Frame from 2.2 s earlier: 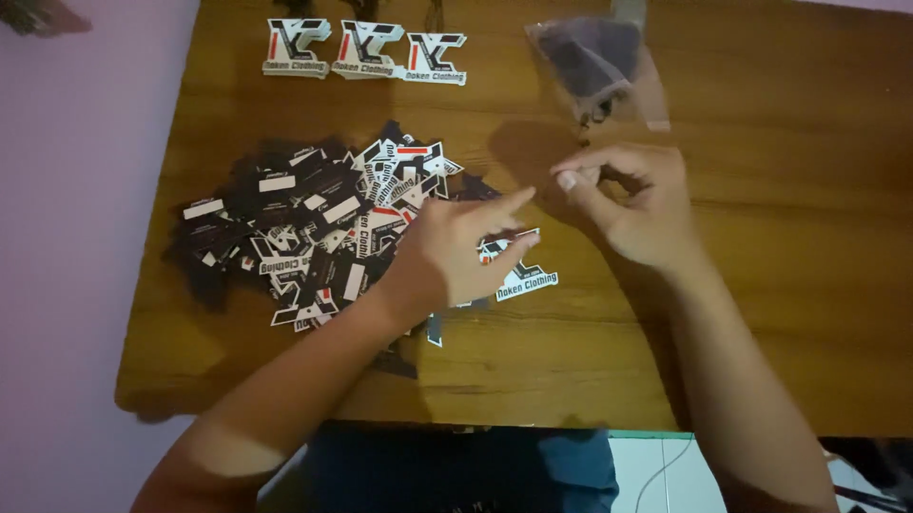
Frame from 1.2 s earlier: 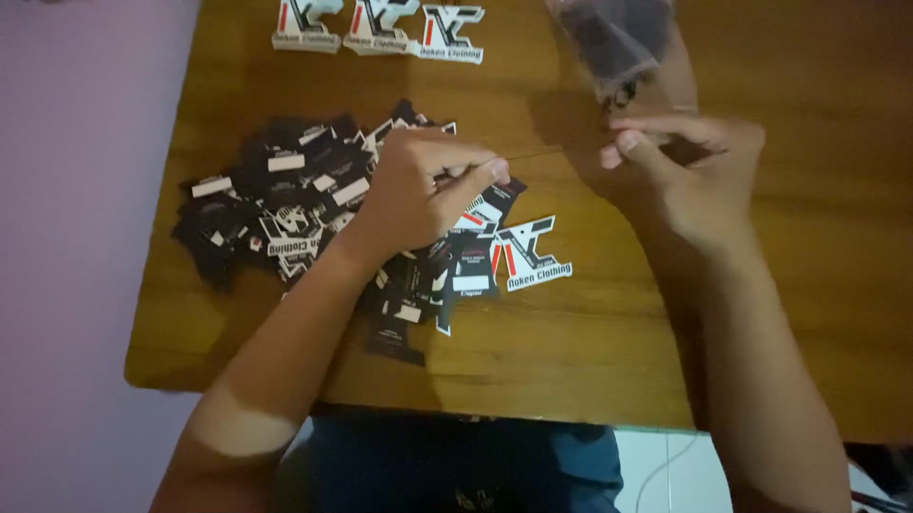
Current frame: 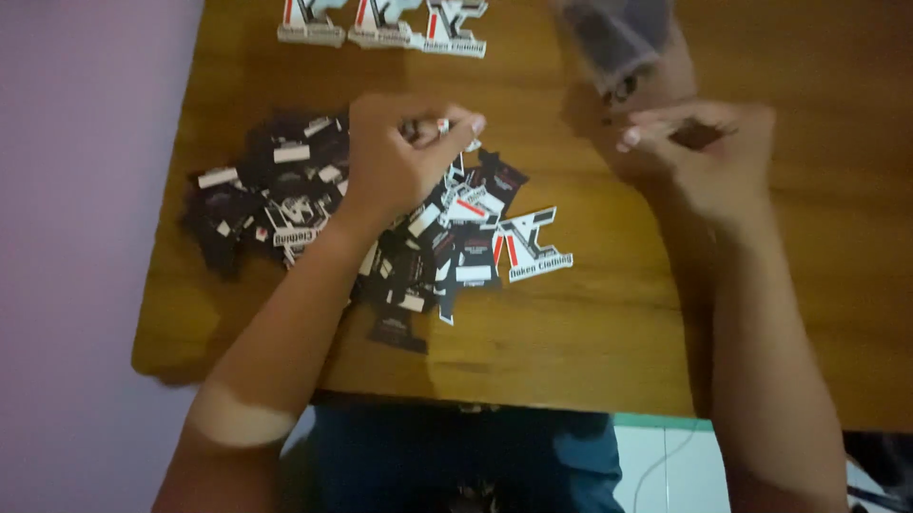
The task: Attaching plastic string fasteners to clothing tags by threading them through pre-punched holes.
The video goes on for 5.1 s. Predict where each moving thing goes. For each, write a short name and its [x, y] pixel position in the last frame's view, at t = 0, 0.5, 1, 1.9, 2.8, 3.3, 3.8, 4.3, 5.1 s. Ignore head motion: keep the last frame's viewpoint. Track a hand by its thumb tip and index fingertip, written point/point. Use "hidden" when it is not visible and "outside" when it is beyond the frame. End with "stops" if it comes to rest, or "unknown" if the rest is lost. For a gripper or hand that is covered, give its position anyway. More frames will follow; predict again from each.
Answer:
black plastic string fastener: [553, 125] [548, 129] [548, 136] [566, 150] [524, 183] [529, 195] [531, 177] [559, 154] [531, 190]
left hand: [477, 124]/[475, 145] [474, 120]/[464, 147] [477, 134]/[463, 160] [493, 153]/[486, 170] [522, 179]/[518, 188] [524, 192]/[527, 205] [498, 154]/[495, 176] [496, 136]/[482, 160] [536, 185]/[527, 194]
right hand: [625, 138]/[629, 136] [616, 134]/[625, 129] [626, 128]/[623, 126] [651, 148]/[625, 134] [519, 194]/[518, 192] [519, 208]/[524, 210] [549, 192]/[558, 196] [625, 151]/[636, 157] [527, 202]/[523, 194]

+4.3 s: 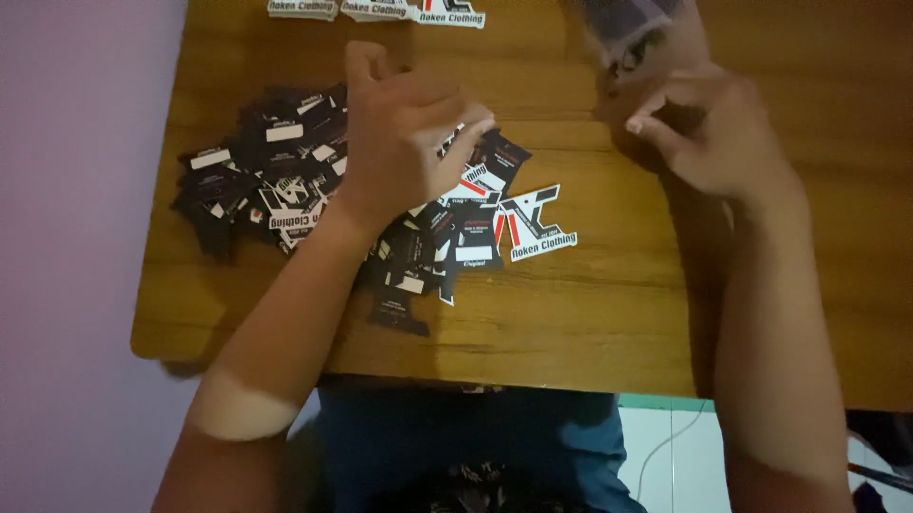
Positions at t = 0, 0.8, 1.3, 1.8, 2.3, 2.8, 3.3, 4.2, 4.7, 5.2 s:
black plastic string fastener: [561, 121] [531, 160] [575, 117] [616, 79] [567, 119] [537, 145] [538, 150] [534, 165] stops
die-cut Noken Clothing tag: [536, 224] [536, 224] [536, 224] [537, 211] [522, 139] [521, 147] [524, 162] [530, 166] stops
left hand: [493, 101]/[478, 127] [536, 154]/[526, 164] [541, 257]/[512, 184] [539, 238]/[532, 189] [514, 159]/[516, 137] [521, 171]/[536, 132] [525, 181]/[540, 149] [516, 158]/[529, 166] [530, 160]/[533, 157] [526, 154]/[523, 159]
right hand: [632, 119]/[643, 125] [528, 173]/[523, 164] [577, 116]/[578, 120] [620, 86]/[621, 92] [572, 122]/[569, 118] [542, 145]/[536, 145] [543, 145]/[541, 155] [533, 169]/[540, 167] [538, 160]/[542, 163] [539, 162]/[538, 164]

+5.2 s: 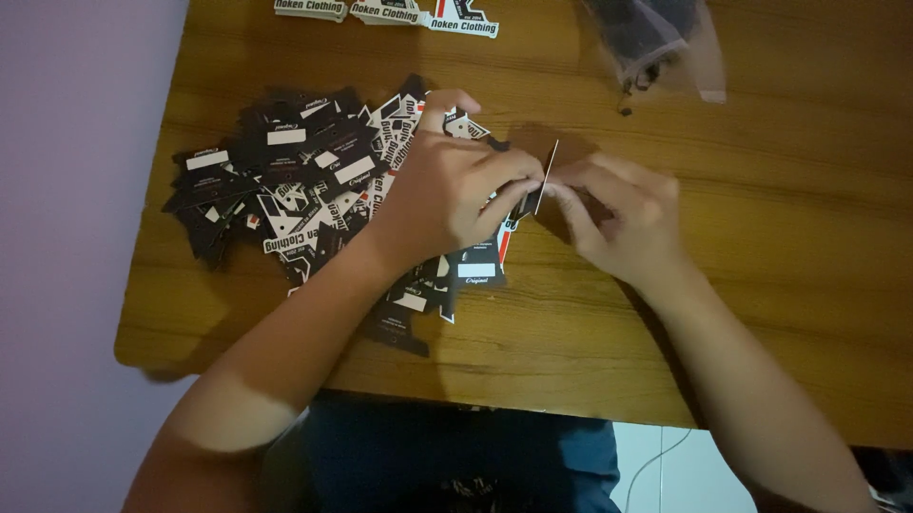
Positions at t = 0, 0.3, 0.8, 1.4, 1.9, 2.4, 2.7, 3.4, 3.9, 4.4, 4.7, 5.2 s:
black plastic string fastener: [548, 181] [548, 182] [547, 185] [555, 178] [554, 188] [553, 169] [561, 152] [577, 113] stops
die-cut Noken Clothing tag: [544, 181] [542, 181] [543, 182] [546, 183] [542, 196] [533, 167] [522, 156] [493, 122] [496, 122] [495, 120] [497, 120] [519, 116]
left hand: [536, 174]/[533, 179] [527, 166]/[528, 182] [522, 165]/[528, 183] [549, 187]/[537, 182] [537, 183]/[538, 186] [516, 160]/[522, 171] [500, 149]/[510, 157] [476, 114]/[486, 124] [476, 116]/[484, 126] stops
right hand: [549, 182]/[548, 183] [549, 182]/[548, 187] [548, 184]/[551, 189] [560, 178]/[559, 184] [557, 182]/[557, 191] [569, 168]/[570, 175] [600, 150]/[602, 161] [671, 111]/[673, 119] stops

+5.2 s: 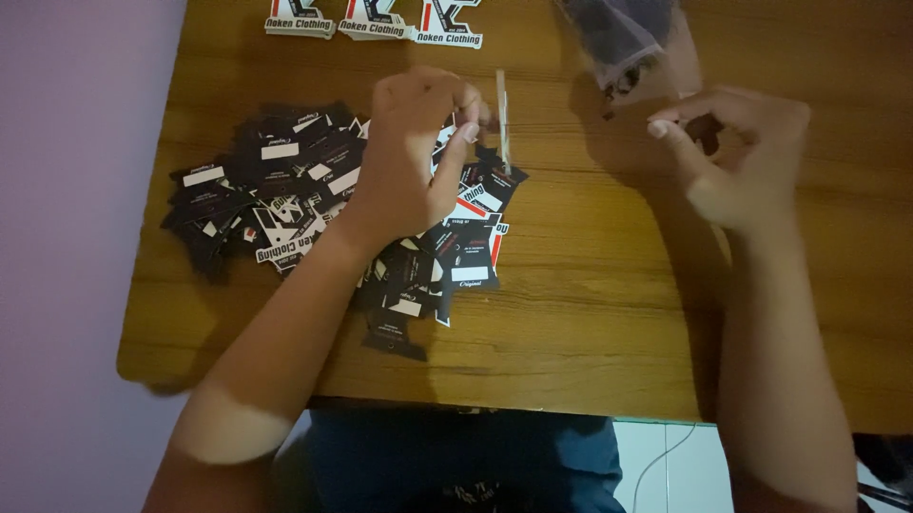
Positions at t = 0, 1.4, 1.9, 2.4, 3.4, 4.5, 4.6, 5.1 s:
die-cut Noken Clothing tag: [504, 124] [529, 132] [525, 135] [528, 116] [534, 115] [537, 134] [540, 135] [530, 125]
left hand: [462, 131]/[473, 131] [466, 112]/[470, 124] [451, 103]/[459, 122] [448, 99]/[460, 125] [456, 97]/[467, 107] [445, 93]/[457, 107] stops
right hand: [652, 115]/[657, 124] [632, 127]/[633, 134] [624, 128]/[628, 138] [624, 128]/[628, 132] [641, 121]/[648, 124] [639, 149]/[635, 149] stops

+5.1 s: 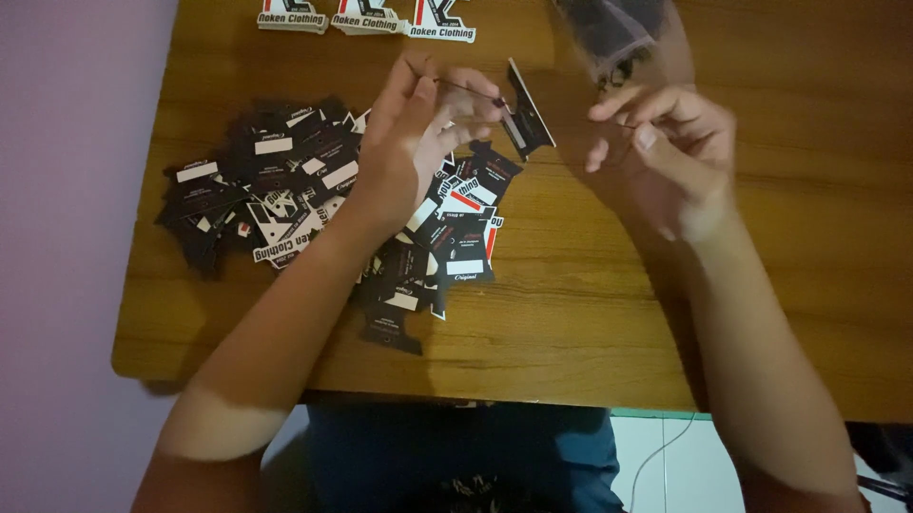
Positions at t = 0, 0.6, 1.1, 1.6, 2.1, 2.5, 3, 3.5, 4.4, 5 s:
black plastic string fastener: [542, 108] [549, 140] [538, 166] [541, 162] [530, 156] [544, 150] [542, 154] [540, 158] [531, 170] [533, 169]
die-cut Noken Clothing tag: [525, 114] [536, 162] [524, 205] [513, 203] [504, 200] [505, 202] [510, 199] [509, 201] [510, 205] [509, 214]
left hand: [433, 80]/[447, 95] [481, 110]/[484, 118] [525, 167]/[528, 166] [523, 161]/[529, 145] [522, 157]/[526, 149] [525, 149]/[533, 142] [529, 158]/[535, 149] [525, 162]/[533, 156] [527, 176]/[533, 171] [529, 172]/[530, 174]
right hand: [630, 135]/[627, 137] [610, 157]/[614, 165] [545, 172]/[554, 170] [540, 173]/[561, 162] [532, 171]/[546, 159] [540, 160]/[553, 129] [536, 162]/[547, 145] [535, 161]/[546, 147] [527, 169]/[526, 164] [537, 166]/[525, 171]

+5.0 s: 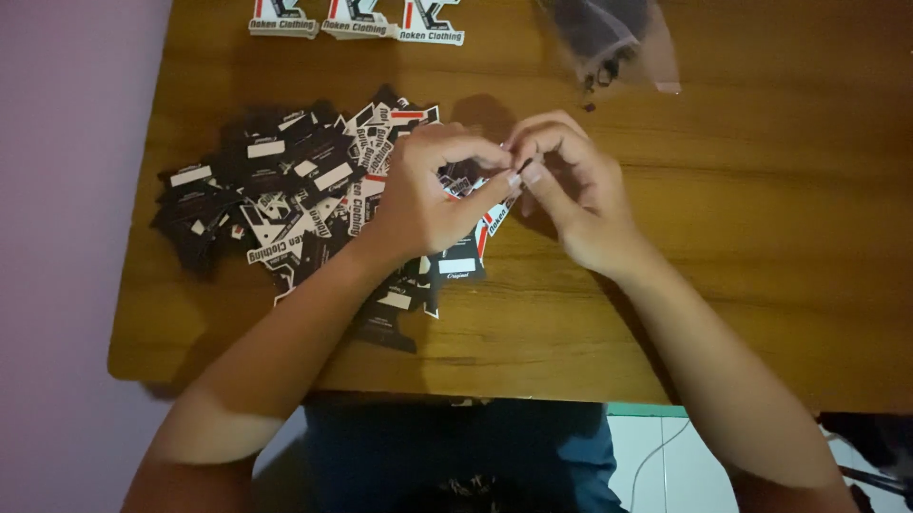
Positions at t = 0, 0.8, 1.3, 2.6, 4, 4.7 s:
black plastic string fastener: [521, 167] [532, 155] [539, 157] [557, 162] [533, 135] outside
die-cut Noken Clothing tag: [498, 211] [488, 213] [494, 217] [529, 237] [468, 190] [429, 23]
left hand: [516, 169]/[518, 172] [525, 177]/[526, 173] [528, 183]/[517, 178] [534, 206]/[530, 207] [490, 157]/[496, 147] outside
right hand: [524, 163]/[513, 169] [536, 145]/[527, 158] [549, 146]/[542, 151] [569, 148]/[585, 134] [567, 117]/[566, 117] outside

